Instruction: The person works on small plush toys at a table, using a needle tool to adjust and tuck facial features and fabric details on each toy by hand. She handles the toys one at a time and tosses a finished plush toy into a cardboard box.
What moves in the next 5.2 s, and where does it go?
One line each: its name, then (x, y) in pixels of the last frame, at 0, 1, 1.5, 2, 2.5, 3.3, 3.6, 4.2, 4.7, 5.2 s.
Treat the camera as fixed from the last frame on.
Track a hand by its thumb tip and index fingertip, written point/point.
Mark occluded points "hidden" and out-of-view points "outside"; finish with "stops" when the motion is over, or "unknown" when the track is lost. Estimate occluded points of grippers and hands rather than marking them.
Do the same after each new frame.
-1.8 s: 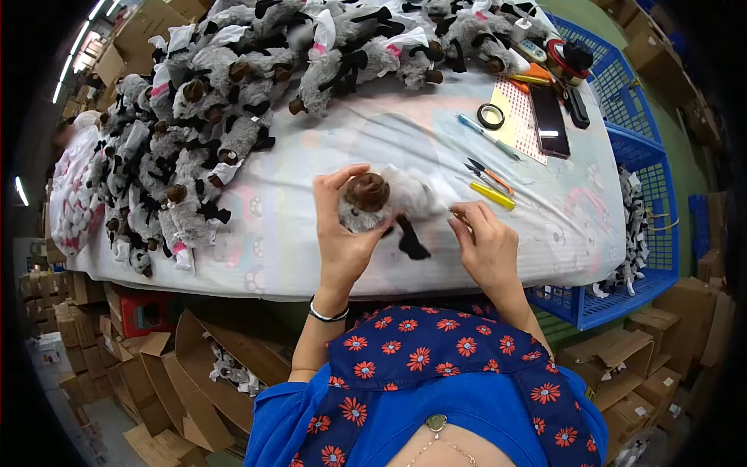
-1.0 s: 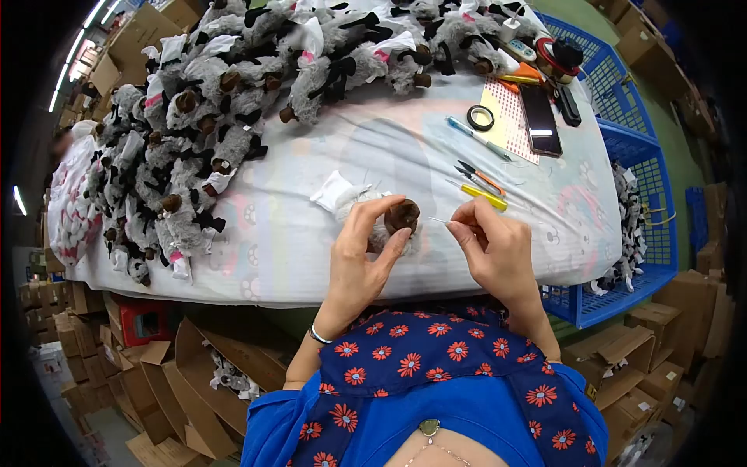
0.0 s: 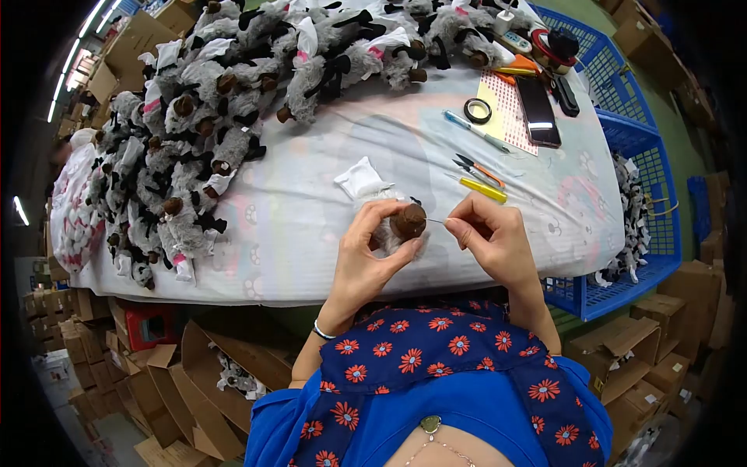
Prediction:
grey plush toy with brown hat: (389, 219) (407, 229) (416, 246) (410, 252) (415, 260) (411, 266) (412, 269) (411, 272) (415, 276) (410, 272)
thin metal needle tool: (441, 222) (431, 212) (444, 203) (434, 207) (431, 230) (431, 231) (426, 237) (429, 238) (426, 245) (421, 239)
left hand: (414, 245)/(409, 209) (420, 249)/(404, 203) (407, 237)/(404, 207) (415, 241)/(409, 212) (422, 250)/(420, 220) (415, 251)/(414, 233) (416, 250)/(413, 231) (414, 255)/(411, 239) (419, 258)/(416, 241) (411, 254)/(408, 237)
right hand: (451, 228)/(455, 231) (442, 218)/(446, 219) (427, 220)/(437, 229) (434, 215)/(440, 223) (442, 231)/(441, 230) (438, 246)/(438, 248) (439, 240)/(438, 239) (438, 245)/(436, 243) (441, 243)/(441, 243) (430, 246)/(430, 248)

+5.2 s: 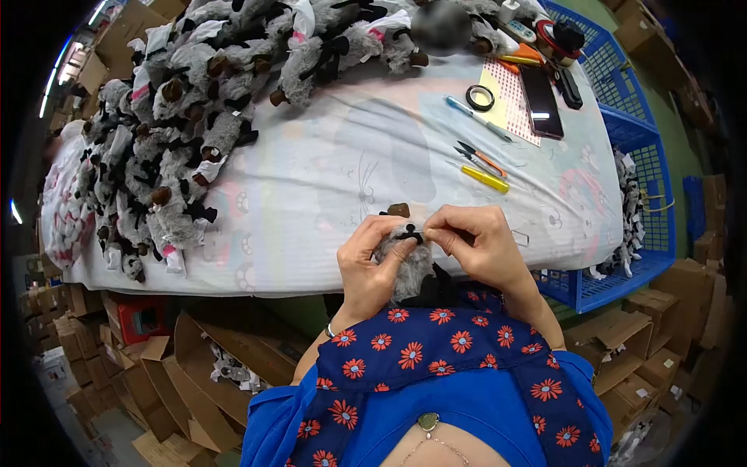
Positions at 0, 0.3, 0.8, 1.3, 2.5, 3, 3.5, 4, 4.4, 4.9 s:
grey plush toy with brown hat: (411, 264) (408, 259) (411, 269) (415, 257) (418, 251) (414, 252) (400, 251) (409, 262) (407, 254) (404, 253)
thin metal needle tool: (424, 230) (423, 231) (413, 238) (416, 230) (426, 220) (422, 219) (410, 219) (421, 231) (427, 227) (413, 222)
left hand: (413, 245)/(410, 228) (411, 241)/(408, 228) (412, 245)/(407, 232) (410, 238)/(405, 224) (422, 255)/(417, 241) (413, 233)/(408, 216) (402, 231)/(397, 212) (410, 242)/(408, 224) (411, 247)/(405, 220) (412, 243)/(402, 204)
right hand: (434, 237)/(433, 239) (438, 237)/(433, 233) (421, 233)/(416, 244) (425, 219)/(419, 226) (434, 215)/(429, 225) (430, 212)/(425, 222) (424, 224)/(426, 228) (434, 227)/(438, 225) (434, 245)/(430, 247) (424, 225)/(429, 222)

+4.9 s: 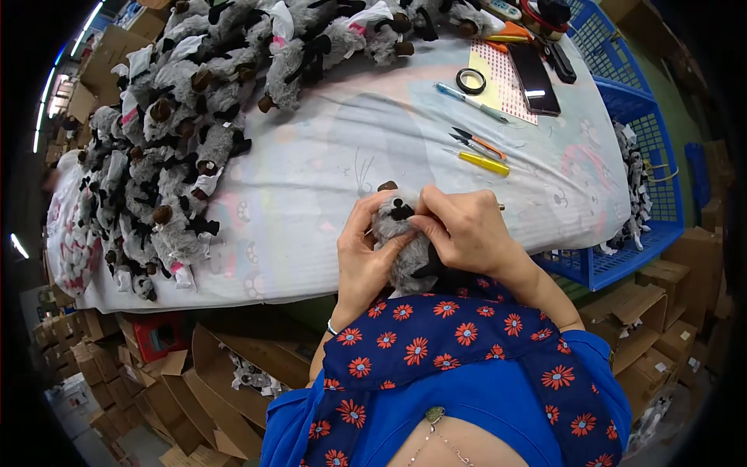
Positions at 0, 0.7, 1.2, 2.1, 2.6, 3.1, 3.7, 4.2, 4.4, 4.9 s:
grey plush toy with brown hat: (407, 248) (406, 252) (406, 245) (415, 248) (415, 251) (406, 212) (417, 203) (431, 235) (424, 218) (380, 198)
thin metal needle tool: (413, 215) (408, 222) (414, 221) (431, 214) (432, 218) (427, 190) hidden hidden hidden hidden
left hand: (414, 236)/(401, 198) (411, 237)/(397, 196) (406, 229)/(391, 199) (412, 231)/(400, 206) (401, 226)/(393, 209) (408, 215)/(390, 188) (439, 240)/(417, 201) (434, 270)/(444, 229) (438, 251)/(428, 211) (402, 219)/(392, 192)
right hand: (425, 218)/(429, 214) (420, 220)/(431, 223) (428, 222)/(438, 221) (444, 216)/(456, 213) (445, 217)/(456, 214) (425, 200)/(433, 201) (418, 197)/(423, 164) (407, 213)/(407, 177) (405, 209)/(408, 175) (412, 202)/(423, 182)

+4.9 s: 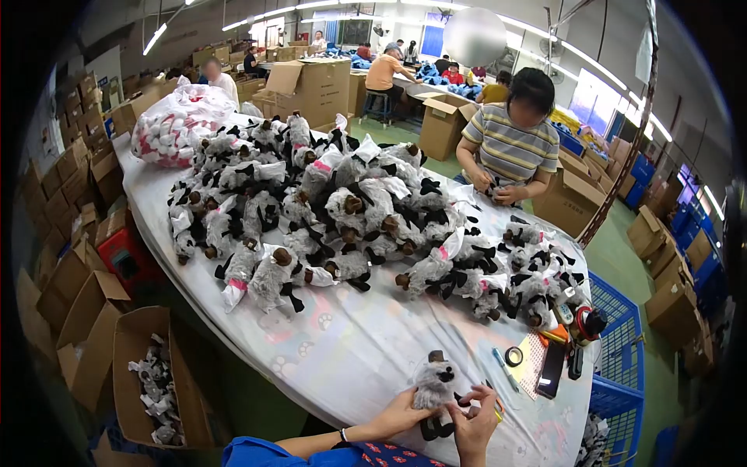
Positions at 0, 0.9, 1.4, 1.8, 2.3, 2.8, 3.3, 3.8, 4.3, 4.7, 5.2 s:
left hand: (441, 409)/(438, 393) (435, 415)/(434, 400) (436, 410)/(435, 404) (439, 412)/(438, 408) (437, 415)/(436, 408) (437, 413)/(437, 403) (439, 412)/(432, 395) (440, 411)/(432, 398) (441, 411)/(435, 405) stops
right hand: (451, 403)/(463, 397) (424, 423)/(417, 424) (423, 422)/(414, 422) (432, 426)/(423, 431) (426, 425)/(416, 430) (429, 425)/(422, 424) (428, 426)/(420, 424) (421, 430)/(416, 432) stops

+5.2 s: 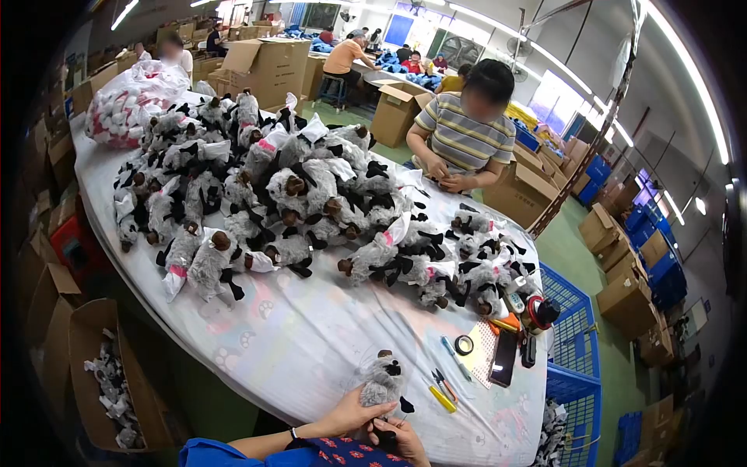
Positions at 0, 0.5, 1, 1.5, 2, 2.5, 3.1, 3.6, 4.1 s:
grey plush toy with brown hat: (381, 390) (379, 392) (398, 320) (369, 363) (365, 393) (362, 391) stops
left hand: (392, 406)/(387, 398) (359, 343)/(413, 245) unknown
right hand: (376, 422)/(367, 428) (382, 423)/(373, 426) (379, 341)/(375, 346) (367, 405)/(361, 410) (367, 420)/(360, 425) (366, 419)/(358, 425) (366, 422)/(359, 427) (362, 421)/(355, 423) (368, 420)/(362, 423)

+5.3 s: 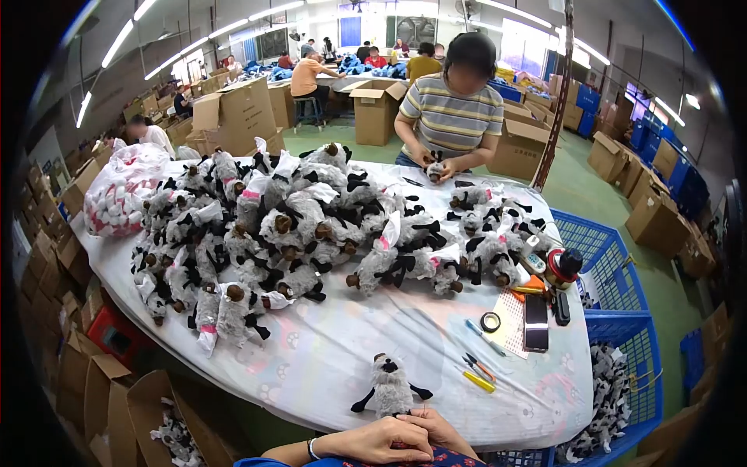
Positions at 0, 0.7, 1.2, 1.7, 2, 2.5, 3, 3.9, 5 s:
grey plush toy with brown hat: (391, 391) (391, 390) (413, 378) (404, 366) (411, 364) (402, 363) (396, 363) (410, 369) (411, 369)
left hand: (427, 460)/(431, 460) (425, 462)/(429, 463) (419, 436)/(422, 436) (417, 384)/(419, 378) (423, 385)/(422, 375) (417, 386)/(414, 373) (415, 380)/(410, 369) (416, 387)/(416, 376) (414, 389)/(415, 384)
right hand: (402, 419)/(399, 424) (401, 420)/(399, 425) (418, 408)/(413, 414) (412, 408)/(411, 415) (424, 398)/(420, 408) (428, 402)/(426, 406) (429, 401)/(432, 405) (429, 411)/(431, 413) (418, 411)/(429, 410)

